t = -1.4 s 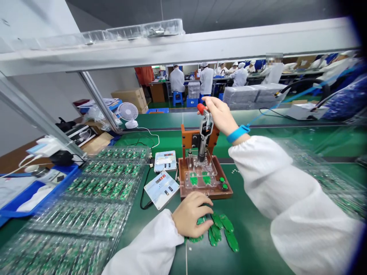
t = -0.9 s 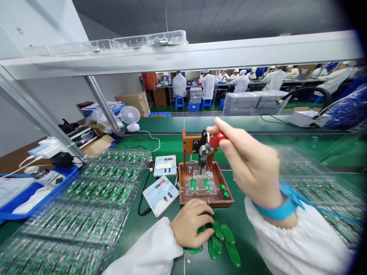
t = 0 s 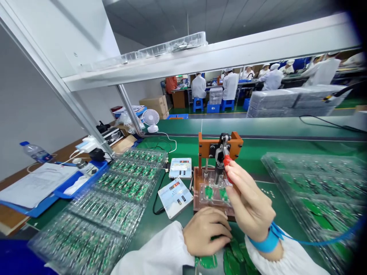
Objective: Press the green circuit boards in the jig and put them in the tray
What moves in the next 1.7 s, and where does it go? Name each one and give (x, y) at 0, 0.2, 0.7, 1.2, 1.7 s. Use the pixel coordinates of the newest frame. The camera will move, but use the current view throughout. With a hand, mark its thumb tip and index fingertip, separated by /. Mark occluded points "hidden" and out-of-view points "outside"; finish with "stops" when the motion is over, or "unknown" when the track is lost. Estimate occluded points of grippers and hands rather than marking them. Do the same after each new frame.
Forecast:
left hand: (233, 241)/(232, 240) (220, 226)/(221, 228) (183, 200)/(184, 172) (185, 201)/(185, 173) (179, 204)/(181, 172)

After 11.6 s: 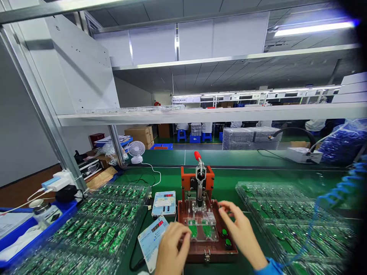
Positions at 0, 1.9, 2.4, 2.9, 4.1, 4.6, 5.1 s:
green circuit board: (193, 230) (262, 187) (253, 186) (243, 190) stops
green circuit board: (208, 230) (265, 189) (256, 187) (249, 191) stops
green circuit board: hidden hidden hidden outside outside (191, 232) (195, 228)
green circuit board: hidden hidden hidden (192, 273) outside (210, 230) (208, 230)
right hand: (221, 208)/(218, 205) (254, 180)/(256, 179) (250, 182)/(253, 180) (254, 181)/(257, 192) outside (212, 237)/(208, 227) (209, 235)/(204, 226)

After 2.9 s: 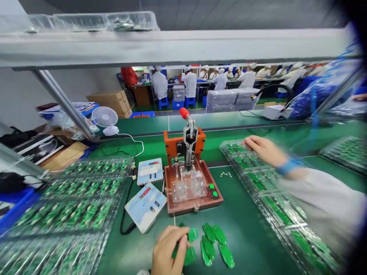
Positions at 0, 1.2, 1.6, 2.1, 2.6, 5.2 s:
red-handled jig lever: (184, 113) (184, 113) (184, 113) (184, 113) (184, 113) (194, 163)
green circuit board: (177, 249) (172, 257) (179, 196) (182, 191) stops
green circuit board: (182, 228) (184, 240) (199, 190) (196, 189) stops
left hand: (180, 234)/(187, 230) (169, 273)/(173, 262) (179, 204)/(180, 199) (181, 196)/(183, 192) (182, 197)/(183, 193) unknown
right hand: (242, 139)/(242, 149) (189, 251)/(177, 240) (200, 195)/(196, 187) (196, 193)/(192, 186) (197, 196)/(193, 188) (206, 180)/(192, 172)

